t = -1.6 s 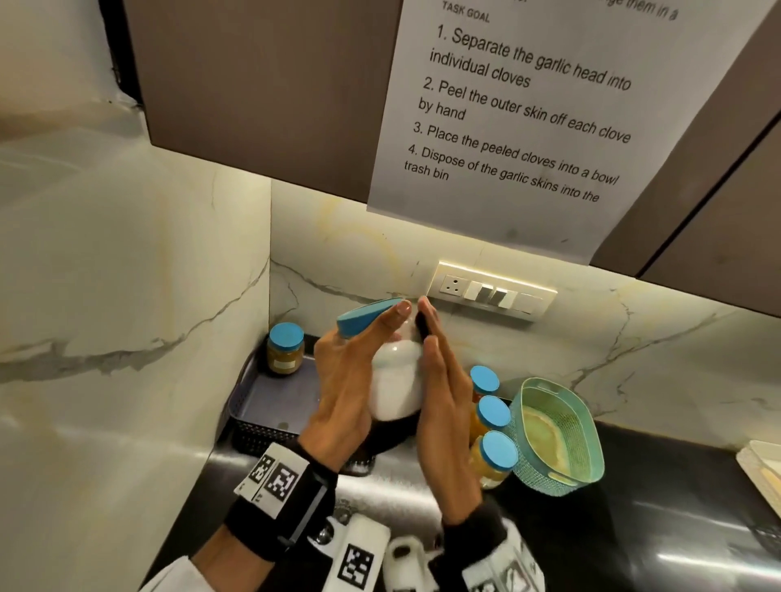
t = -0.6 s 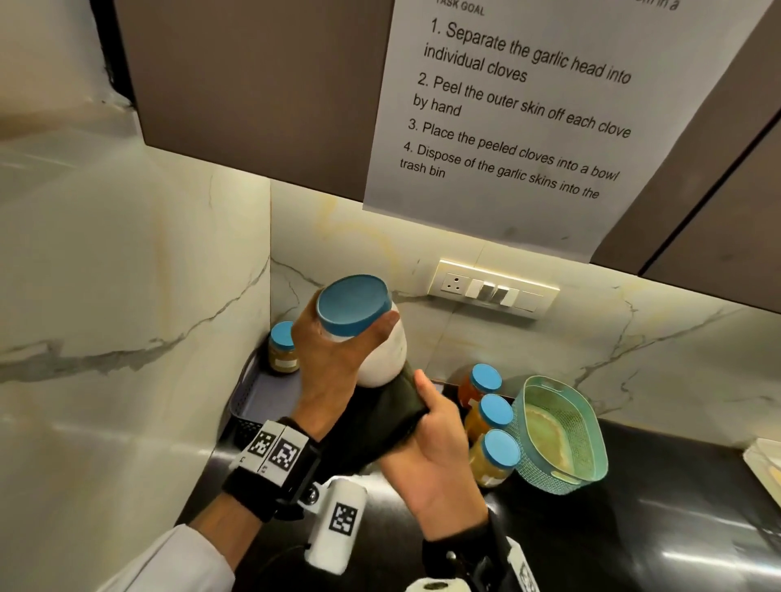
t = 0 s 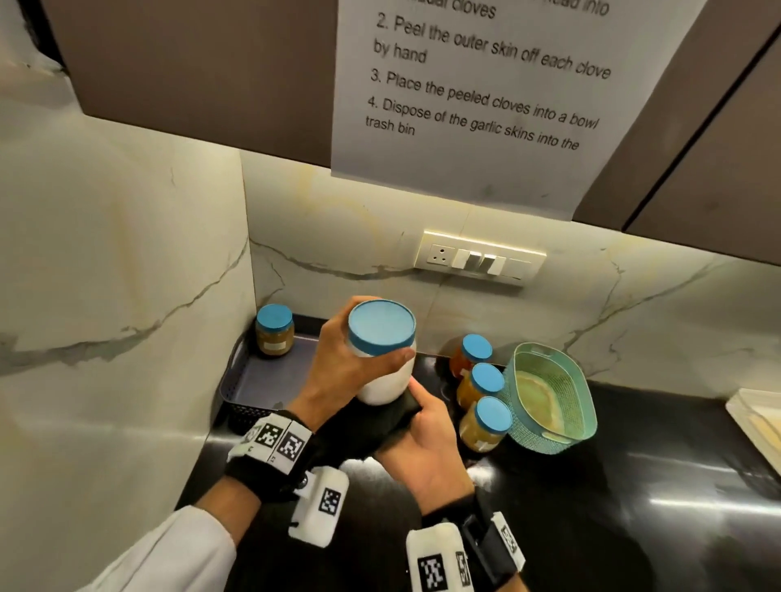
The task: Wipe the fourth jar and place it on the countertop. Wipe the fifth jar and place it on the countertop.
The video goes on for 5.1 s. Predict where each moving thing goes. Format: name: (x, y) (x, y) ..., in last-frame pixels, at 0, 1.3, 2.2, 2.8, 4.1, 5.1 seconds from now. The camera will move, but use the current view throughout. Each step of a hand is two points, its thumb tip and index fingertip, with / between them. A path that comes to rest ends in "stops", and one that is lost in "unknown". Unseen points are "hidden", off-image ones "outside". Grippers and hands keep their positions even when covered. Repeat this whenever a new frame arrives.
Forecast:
white jar with blue lid: (383, 352) (504, 477) stops
blue-lidded jar of brown powder: (275, 331) (275, 331) (275, 331) (287, 331) (343, 480) (343, 495)
dark green cloth: (366, 425) (562, 543) (414, 414) (388, 406) (349, 486) (361, 476)
left hand: (416, 357)/(385, 311) (527, 498)/(514, 452) (320, 364)/(306, 347) (295, 335)/(279, 311) (361, 501)/(352, 464) (367, 505)/(353, 471)
right hand: (397, 370)/(363, 365) (581, 529)/(560, 516) (416, 389)/(419, 382) (391, 376)/(399, 370) (346, 515)/(343, 496) (353, 491)/(356, 486)

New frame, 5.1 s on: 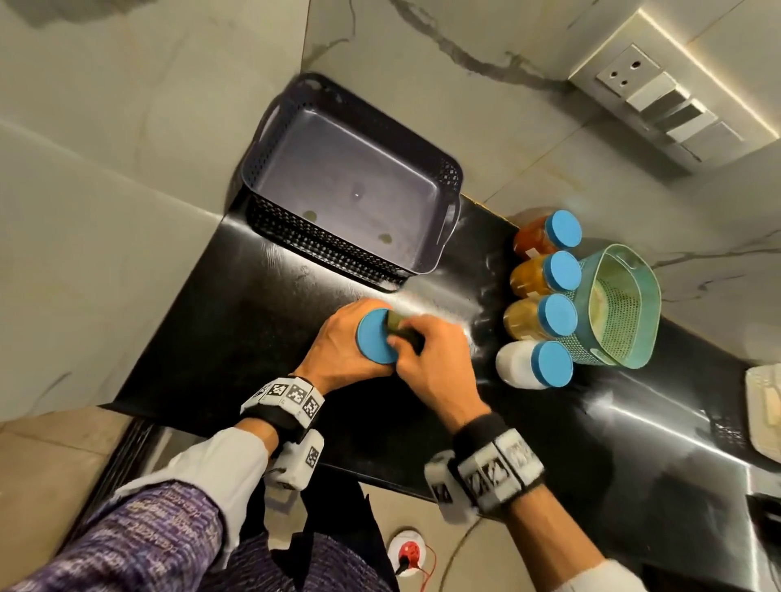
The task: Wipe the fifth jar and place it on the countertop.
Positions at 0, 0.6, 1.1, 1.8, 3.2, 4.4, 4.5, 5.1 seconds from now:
blue-lidded jar of brown powder: (373, 337) (358, 341) (372, 337) (388, 313) (489, 191) (567, 168) (578, 159) (562, 187)
dark green cloth: (404, 330) (372, 324) (398, 314) (444, 347) (589, 226) (626, 240) (629, 250) (627, 260)
left hand: (400, 357)/(392, 318) (379, 342)/(377, 317) (398, 356)/(388, 321) (417, 335)/(403, 285) (607, 81)/(534, 109) (770, 36)/(594, 43) outside/(609, 25) outside/(587, 78)
right hand: (392, 342)/(395, 337) (357, 332)/(363, 330) (385, 317)/(390, 316) (476, 315)/(462, 319) (600, 190)/(567, 144) (705, 116)/(645, 106) (715, 139)/(665, 115) (692, 175)/(609, 171)

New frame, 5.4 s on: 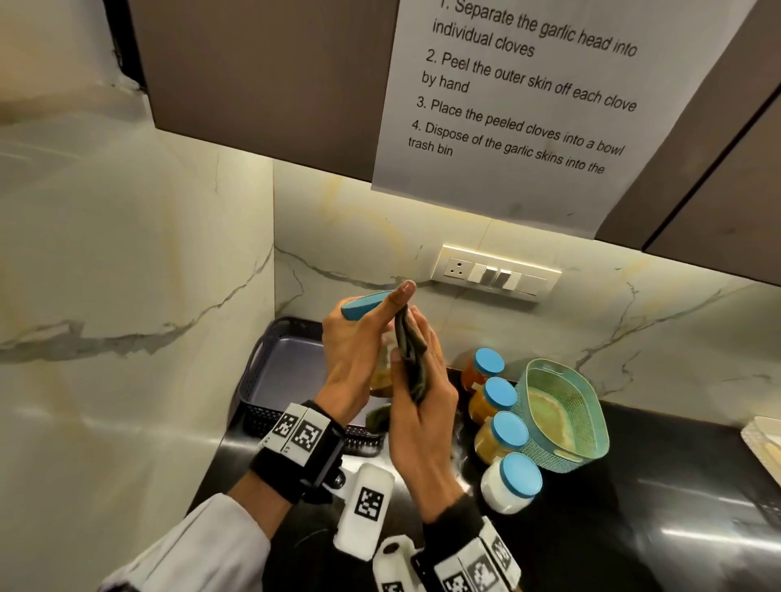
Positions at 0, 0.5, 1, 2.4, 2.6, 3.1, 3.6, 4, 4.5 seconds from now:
blue-lidded jar of brown powder: (378, 344) (399, 355) (386, 339) (384, 330) (385, 332) (401, 339) (384, 336) (376, 341) (377, 347)
dark green cloth: (411, 358) (422, 397) (420, 367) (427, 337) (427, 334) (430, 371) (424, 338) (418, 345) (416, 341)
left hand: (409, 284)/(387, 305) (419, 315)/(398, 308) (415, 304)/(389, 292) (414, 282)/(386, 283) (413, 289)/(383, 287) (420, 304)/(402, 294) (403, 300)/(386, 293) (397, 305)/(381, 299) (396, 302)/(379, 305)
right hand: (393, 360)/(402, 322) (434, 326)/(413, 326) (423, 324)/(409, 324) (413, 319)/(399, 308) (416, 316)/(405, 305) (436, 323)/(427, 318) (418, 326)/(399, 317) (412, 328)/(393, 325) (407, 329)/(393, 318)

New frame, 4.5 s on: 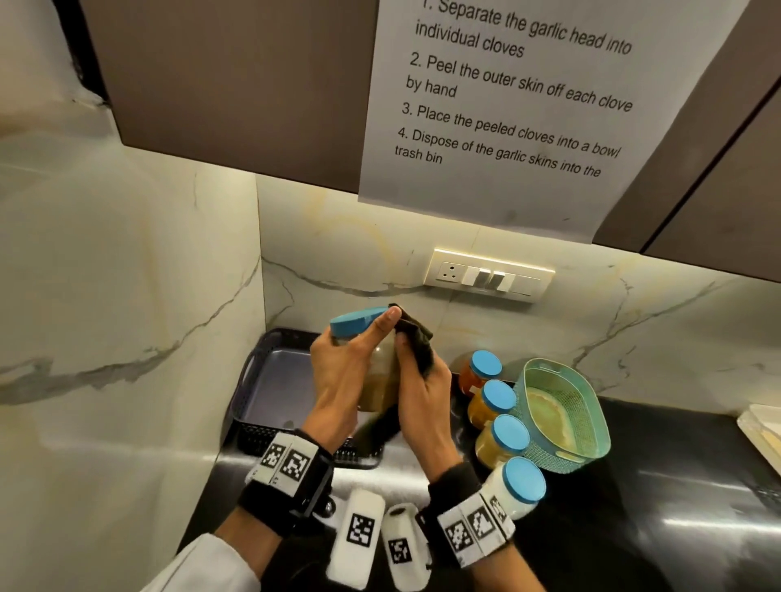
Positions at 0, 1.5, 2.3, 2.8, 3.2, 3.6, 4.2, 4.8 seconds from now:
blue-lidded jar of brown powder: (372, 361) (385, 362) (383, 354) (386, 351) (393, 352) (418, 364) (413, 356) (425, 365)
dark green cloth: (412, 354) (414, 401) (412, 390) (420, 370) (432, 362) (439, 417) (459, 372) (452, 403)
left hand: (390, 315)/(372, 316) (413, 335)/(386, 313) (406, 318)/(382, 305) (411, 311)/(388, 303) (416, 308)/(384, 309) (440, 326)/(416, 318) (443, 303)/(416, 310) (441, 327)/(407, 313)
right hand: (402, 342)/(387, 331) (423, 335)/(413, 326) (419, 345)/(407, 341) (418, 347)/(399, 344) (421, 350)/(420, 327) (449, 344)/(440, 333) (442, 360)/(437, 340) (455, 348)/(438, 338)

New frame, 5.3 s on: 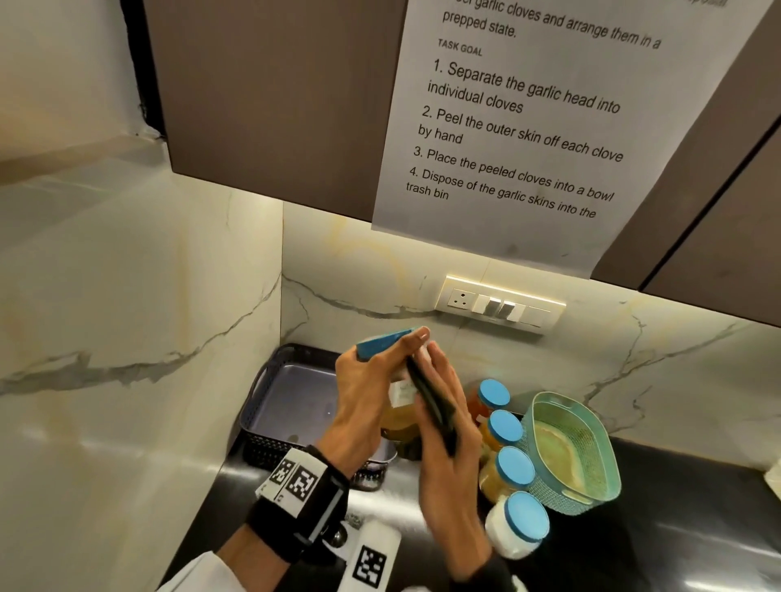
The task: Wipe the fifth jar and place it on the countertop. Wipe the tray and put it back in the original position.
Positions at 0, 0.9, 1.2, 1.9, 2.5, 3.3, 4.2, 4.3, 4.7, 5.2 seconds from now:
blue-lidded jar of brown powder: (395, 386) (398, 373) (404, 350) (418, 400) (497, 525) (484, 584) outside stops
dark green cloth: (433, 405) (441, 392) (382, 431) (410, 471) outside (593, 562) (427, 512) (430, 514) (380, 451) (339, 488)
dark purple plastic tray: (307, 405) (307, 405) (307, 405) (307, 405) (307, 405) (307, 405) (335, 457) (340, 482) (345, 501) (375, 517)
left hand: (416, 336)/(408, 348) (397, 323)/(387, 329) (436, 329)/(385, 296) (448, 397)/(415, 353) (557, 549)/(525, 488) outside/(519, 537) (370, 562)/(360, 524) (354, 559)/(348, 529) (278, 527)/(240, 493) (258, 525)/(258, 473)
right hand: (424, 397)/(426, 358) (430, 364)/(425, 342) (408, 368)/(378, 347) (450, 400)/(415, 384) (598, 566)/(556, 547) (598, 524)/(600, 518) (434, 483)/(438, 478) (435, 479)/(441, 473) (382, 440)/(380, 433) (333, 475)/(325, 459)

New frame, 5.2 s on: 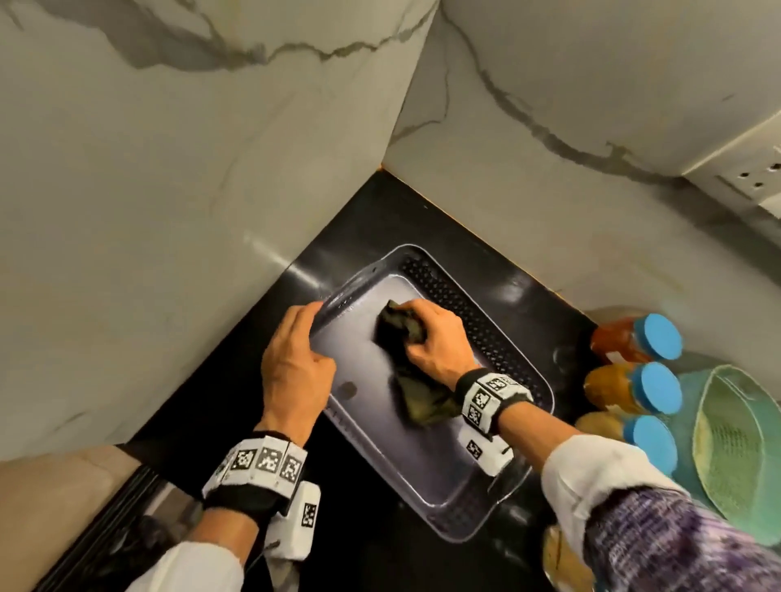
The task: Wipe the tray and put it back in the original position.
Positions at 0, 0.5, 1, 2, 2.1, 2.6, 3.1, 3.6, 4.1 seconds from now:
dark green cloth: (409, 360) (376, 336) (410, 343) (377, 355) (373, 381) (382, 323) (380, 389) (374, 401) (378, 368)
dark purple plastic tray: (427, 388) (430, 376) (431, 393) (418, 385) (419, 383) (417, 369) (418, 368) (425, 370) (442, 373)
left hand: (307, 364)/(320, 307) (311, 361)/(321, 304) (310, 365)/(328, 306) (314, 402)/(320, 374) (312, 403)/(320, 374) (317, 395)/(327, 363) (319, 399)/(330, 365) (318, 396)/(330, 365) (338, 414)/(322, 362)
right hand: (406, 342)/(401, 320) (361, 317)/(358, 309) (404, 298)/(414, 298) (367, 312)/(361, 291) (365, 357)/(347, 331) (382, 285)/(375, 264) (367, 373)/(341, 344) (366, 394)/(331, 374) (369, 323)/(370, 315)

